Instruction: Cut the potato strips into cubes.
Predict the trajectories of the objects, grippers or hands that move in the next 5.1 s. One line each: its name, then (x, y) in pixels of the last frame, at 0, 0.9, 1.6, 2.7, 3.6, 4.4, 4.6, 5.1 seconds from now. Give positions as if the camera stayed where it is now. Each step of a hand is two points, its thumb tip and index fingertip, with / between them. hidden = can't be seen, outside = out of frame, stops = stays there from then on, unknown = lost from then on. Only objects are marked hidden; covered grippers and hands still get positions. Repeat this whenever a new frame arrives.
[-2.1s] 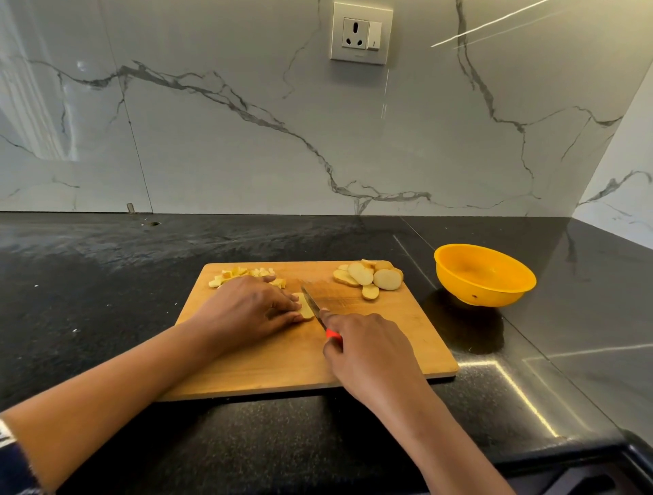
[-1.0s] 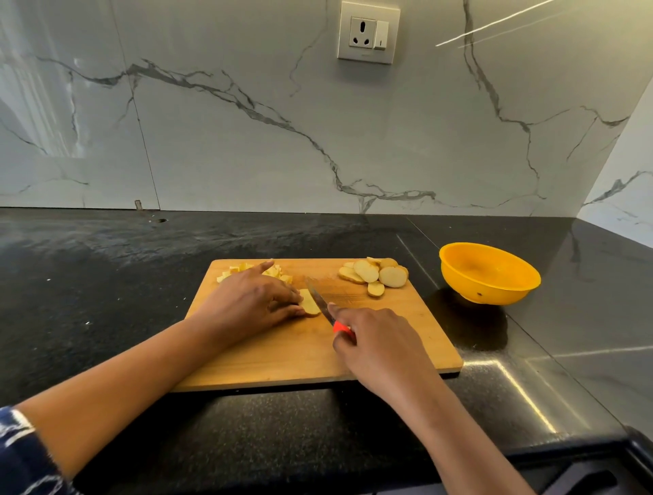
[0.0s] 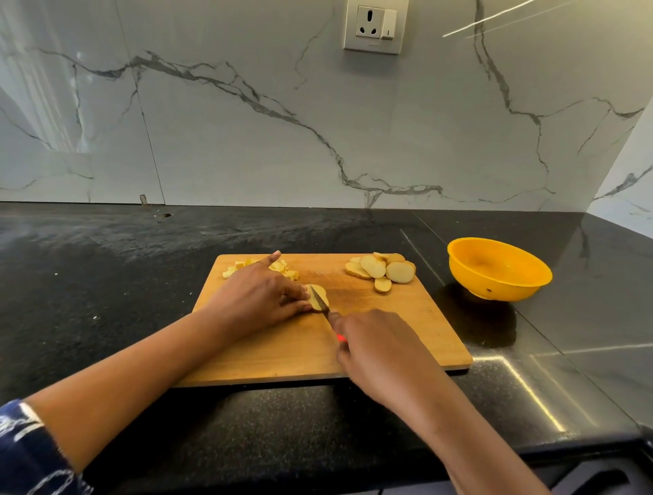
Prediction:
red-handled knife: (332, 322) (327, 321) (372, 342) (381, 273) (377, 316) (370, 321) (368, 319) (362, 312)
large potato slice: (316, 297) (316, 296) (315, 297) (317, 288) (327, 293) (327, 295) (330, 294) (334, 292)
left hand: (314, 301)/(312, 287) (315, 303)/(307, 298) (311, 304)/(308, 292) (322, 292)/(317, 278) (345, 303)/(327, 278) (326, 304)/(332, 285) (326, 305)/(330, 295) (334, 303)/(336, 302)
right hand: (331, 329)/(318, 301) (319, 316)/(309, 287) (361, 348)/(340, 314) (374, 269)/(374, 241) (372, 319)/(362, 285) (367, 316)/(354, 282) (363, 313)/(351, 278) (359, 311)/(351, 273)

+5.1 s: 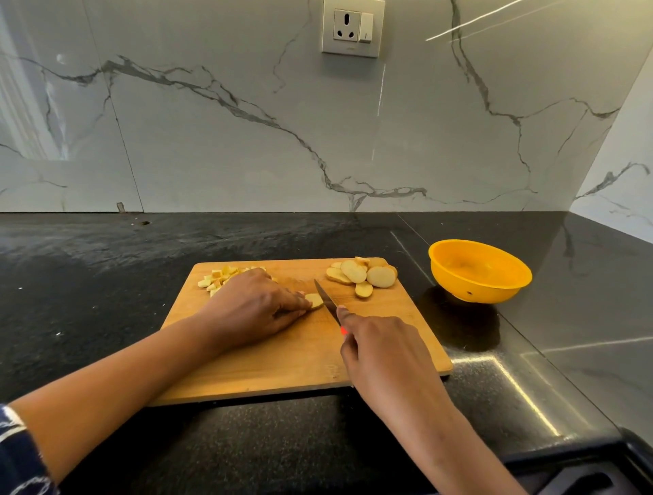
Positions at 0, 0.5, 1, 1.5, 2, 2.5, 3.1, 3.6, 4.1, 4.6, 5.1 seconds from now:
red-handled knife: (339, 320) (336, 324) (332, 323) (339, 340) (341, 332) (325, 328) (329, 340) (314, 330) (313, 322) (313, 333) (321, 326)
left hand: (311, 311)/(314, 309) (302, 323)/(320, 301) (293, 331)/(315, 300) (290, 344)/(314, 296) (281, 338)/(303, 303) (279, 344)/(305, 305) (277, 338)/(304, 305) stops
right hand: (335, 319)/(327, 280) (331, 318)/(322, 283) (327, 319)/(320, 285) (340, 350)/(328, 301) (337, 323)/(329, 281) (320, 325)/(314, 283) (325, 343)/(317, 296) (308, 322)/(301, 287) (306, 320)/(298, 281) (312, 354)/(300, 302) (318, 319)/(306, 284)

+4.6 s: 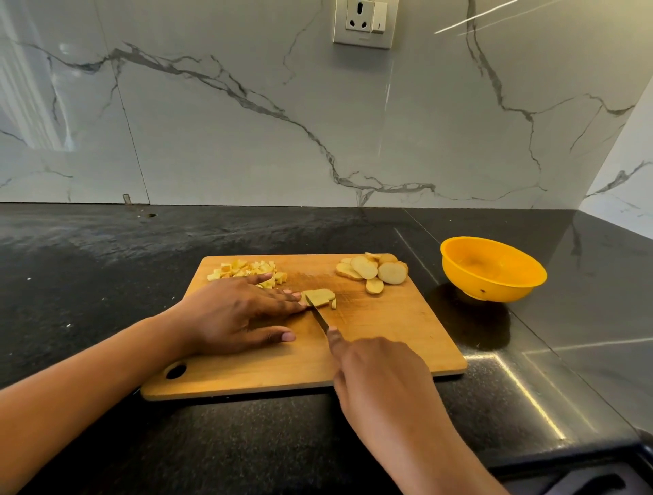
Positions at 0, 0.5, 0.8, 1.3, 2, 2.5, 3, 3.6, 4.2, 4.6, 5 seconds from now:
red-handled knife: (326, 329) (334, 322) (331, 321) (346, 349) (372, 261) (360, 253) (357, 255) (373, 248) (403, 240) (391, 246) (376, 269)
large potato slice: (318, 297) (317, 298) (317, 297) (316, 298) (295, 291) (281, 287) (261, 286) (260, 290) hidden hidden hidden
oval potato slice: (364, 266) (364, 266) (364, 266) (364, 266) (364, 266) (364, 266) (364, 266) (364, 266) (368, 267) (336, 287) (327, 312)
left hand: (293, 331)/(312, 301) (292, 332)/(311, 300) (291, 334)/(310, 300) (292, 325)/(305, 308) (332, 294)/(344, 289) (298, 298)/(309, 277) (265, 270)/(268, 259) (282, 267)/(287, 260) (362, 273)/(367, 257) (326, 289)/(327, 282) (307, 315)/(317, 303)
right hand: (326, 350)/(313, 297) (332, 315)/(320, 280) (324, 315)/(316, 281) (344, 345)/(330, 297) (372, 262)/(369, 233) (357, 252)/(357, 224) (356, 257)/(356, 229) (371, 249)/(374, 222) (401, 236)/(410, 209) (389, 244)/(394, 217) (371, 269)/(370, 243)

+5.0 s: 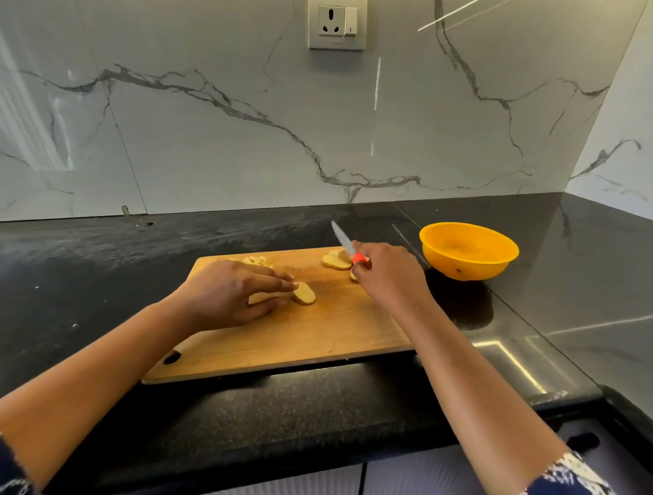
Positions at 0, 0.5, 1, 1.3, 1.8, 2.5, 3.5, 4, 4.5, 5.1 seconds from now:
red-handled knife: (357, 256) (335, 302) (328, 307) (324, 309) (329, 322) (321, 314) (344, 337) (352, 258) (357, 269) (362, 270)
left hand: (289, 299)/(301, 290) (285, 319)/(306, 290) (284, 325)/(299, 302) (284, 331)/(303, 298) (286, 322)/(299, 299) (283, 323)/(296, 303) (286, 311)/(297, 296) (326, 308)/(307, 257) (332, 306)/(312, 254) (288, 299)/(318, 285)
right hand: (351, 256)/(350, 233) (328, 303)/(319, 272) (320, 305)/(311, 272) (316, 306)/(307, 273) (330, 331)/(314, 290) (316, 308)/(306, 270) (337, 327)/(314, 291) (348, 257)/(344, 230) (355, 265)/(352, 241) (355, 266)/(356, 241)

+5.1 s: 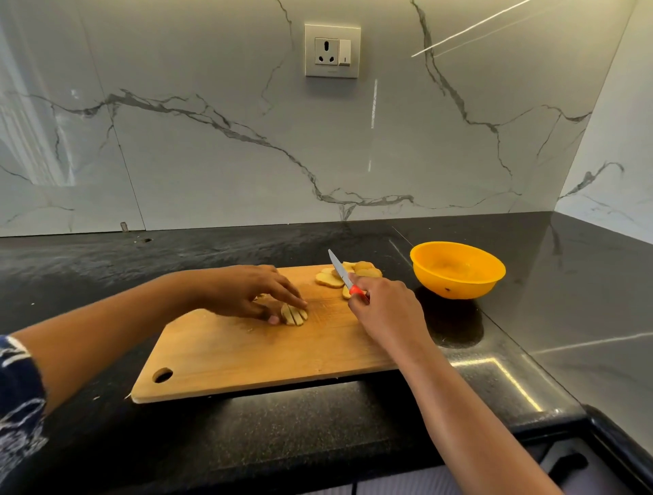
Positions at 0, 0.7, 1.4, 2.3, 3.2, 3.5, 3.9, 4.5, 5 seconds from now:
red-handled knife: (353, 289) (345, 307) (332, 321) (314, 320) (324, 323) (311, 323) (307, 324) (302, 321) (308, 325)
oval potato slice: (294, 313) (293, 302) (294, 301) (294, 302) (289, 300) stops
left hand: (280, 317)/(311, 303) (300, 302)/(291, 285) (284, 311)/(293, 298) (287, 309)/(294, 297) (271, 329)/(291, 297) (271, 332)/(292, 296) (271, 334)/(293, 296) (269, 327)/(289, 301) (266, 326)/(284, 301)
right hand: (346, 285)/(348, 260) (338, 305)/(334, 285) (321, 316)/(314, 284) (306, 315)/(300, 296) (315, 315)/(309, 277) (303, 320)/(296, 284) (307, 339)/(294, 296) (294, 318)/(287, 294) (298, 322)/(289, 285)

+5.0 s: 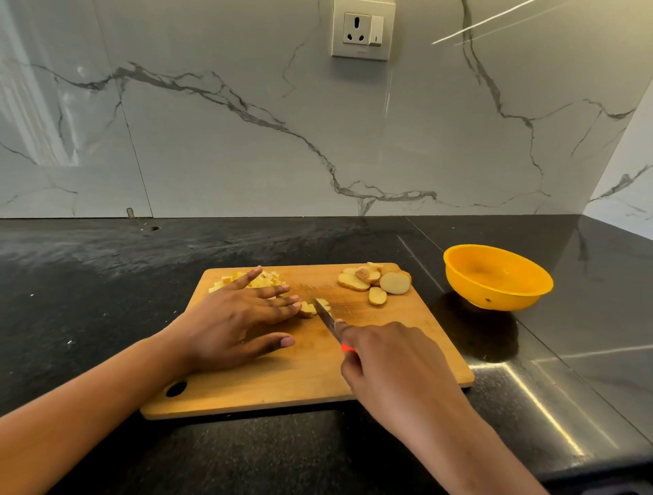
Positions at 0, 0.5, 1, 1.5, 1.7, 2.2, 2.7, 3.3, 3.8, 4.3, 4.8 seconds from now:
red-handled knife: (340, 338) (311, 317) (355, 344) (355, 322) (377, 316) (377, 280) (387, 268) (396, 262) (400, 262) (379, 306) (408, 328)
oval potato slice: (313, 307) (314, 306) (314, 307) (317, 307) (311, 307) (279, 289) hidden hidden (284, 301) hidden hidden
small potato end slice: (367, 275) (367, 275) (367, 275) (367, 275) (367, 275) (367, 275) (367, 275) (358, 272) (346, 271) (318, 314) (320, 315)
left hand: (291, 335)/(307, 305) (292, 338)/(307, 311) (292, 327)/(299, 312) (311, 320)/(326, 293) (298, 312)/(303, 291) (298, 295)/(300, 294) (305, 297)/(319, 287) (369, 279)/(367, 263) (349, 266)/(351, 264) (314, 301)/(316, 299) (322, 320)/(330, 301)
right hand: (329, 334)/(317, 290) (311, 331)/(305, 307) (349, 336)/(331, 292) (358, 320)/(349, 301) (378, 313)/(368, 293) (378, 280)/(379, 264) (386, 269)/(390, 253) (396, 264)/(400, 252) (400, 263)/(403, 250) (382, 301)/(377, 273) (410, 336)/(389, 305)

